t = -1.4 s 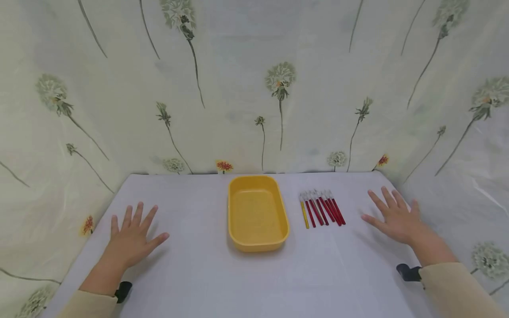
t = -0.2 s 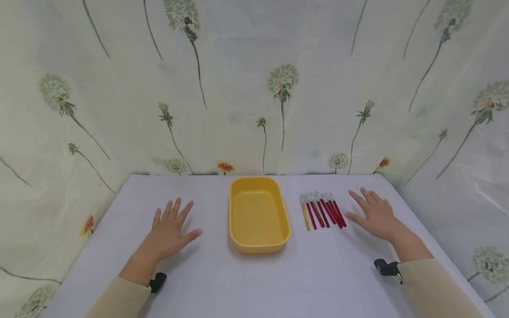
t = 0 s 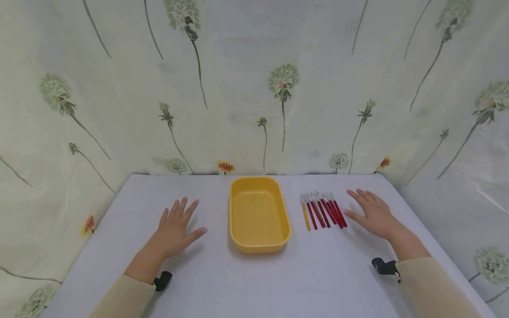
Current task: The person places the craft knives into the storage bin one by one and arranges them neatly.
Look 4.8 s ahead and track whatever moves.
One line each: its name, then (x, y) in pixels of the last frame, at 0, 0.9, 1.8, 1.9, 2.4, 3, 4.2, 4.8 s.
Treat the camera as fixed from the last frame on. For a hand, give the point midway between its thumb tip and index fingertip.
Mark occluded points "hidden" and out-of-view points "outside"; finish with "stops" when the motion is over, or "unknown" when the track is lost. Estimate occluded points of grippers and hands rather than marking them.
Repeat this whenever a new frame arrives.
red craft knife: (340, 211) (340, 211) (340, 211) (340, 211) (340, 212) (340, 210) (339, 205) (327, 199)
left hand: (214, 213) (238, 213) (246, 218) stops
right hand: (352, 201) (345, 201) (345, 203) (344, 203) (342, 204) (343, 204) (342, 196) (331, 191)

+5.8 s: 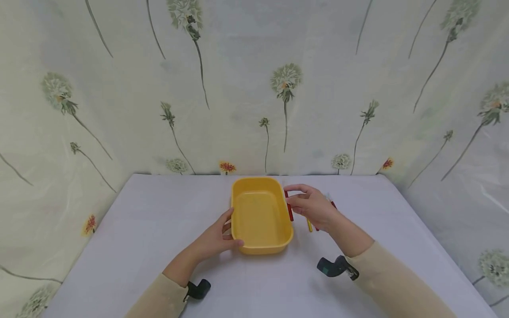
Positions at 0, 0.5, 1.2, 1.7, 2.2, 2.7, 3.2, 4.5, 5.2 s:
red craft knife: (288, 201) (268, 201) (250, 207) (246, 210) (244, 214) (244, 216) (242, 221) stops
right hand: (293, 193) (276, 195) (258, 201) (253, 204) (251, 207) (251, 208) (251, 210) (263, 201) (291, 195)

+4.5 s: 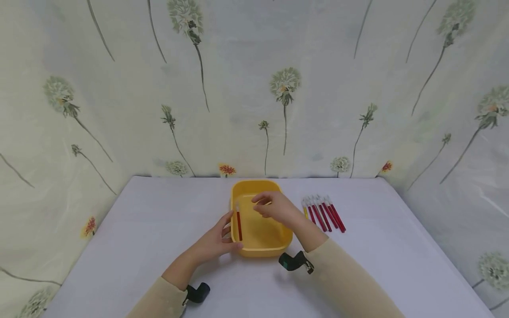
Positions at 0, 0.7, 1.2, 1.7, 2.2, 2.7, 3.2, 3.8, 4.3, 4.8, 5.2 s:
red craft knife: (337, 215) (337, 215) (337, 215) (337, 215) (337, 215) (337, 215) (338, 214) (339, 215) (342, 214) (340, 210) (331, 206)
right hand: (263, 203) (290, 197) (316, 198) (337, 201) (340, 205) (340, 207) (341, 209) (342, 208) (345, 207) (344, 201) (336, 199)

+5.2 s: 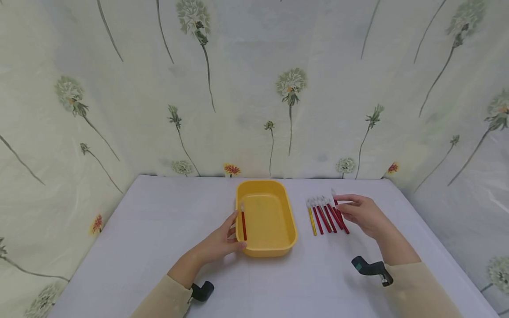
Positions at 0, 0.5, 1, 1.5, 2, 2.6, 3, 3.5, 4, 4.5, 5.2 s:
red craft knife: (337, 207) (320, 204) (303, 203) (284, 202) (269, 204) (255, 213) (251, 218) (251, 219) (250, 220) stops
right hand: (341, 200) (324, 197) (307, 195) (290, 196) (275, 199) (263, 207) (259, 212) (257, 212) (257, 213) (257, 215) (261, 211)

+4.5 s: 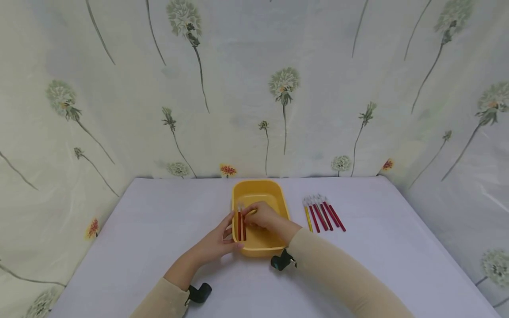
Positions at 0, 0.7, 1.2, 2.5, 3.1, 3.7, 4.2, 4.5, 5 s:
right hand: (254, 215) (257, 210) (265, 205) (315, 196) (333, 198) (340, 203) (338, 207) stops

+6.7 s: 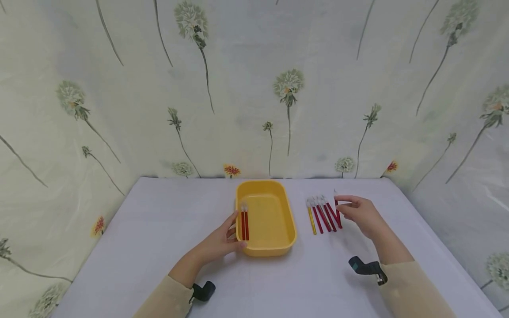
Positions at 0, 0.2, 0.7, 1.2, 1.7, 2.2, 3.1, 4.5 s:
red craft knife: (337, 208) (334, 206) (324, 204) (308, 203) (289, 206) (269, 207) (254, 214) (250, 223)
right hand: (342, 199) (339, 198) (330, 196) (314, 193) (296, 197) (277, 199) (261, 206) (259, 213)

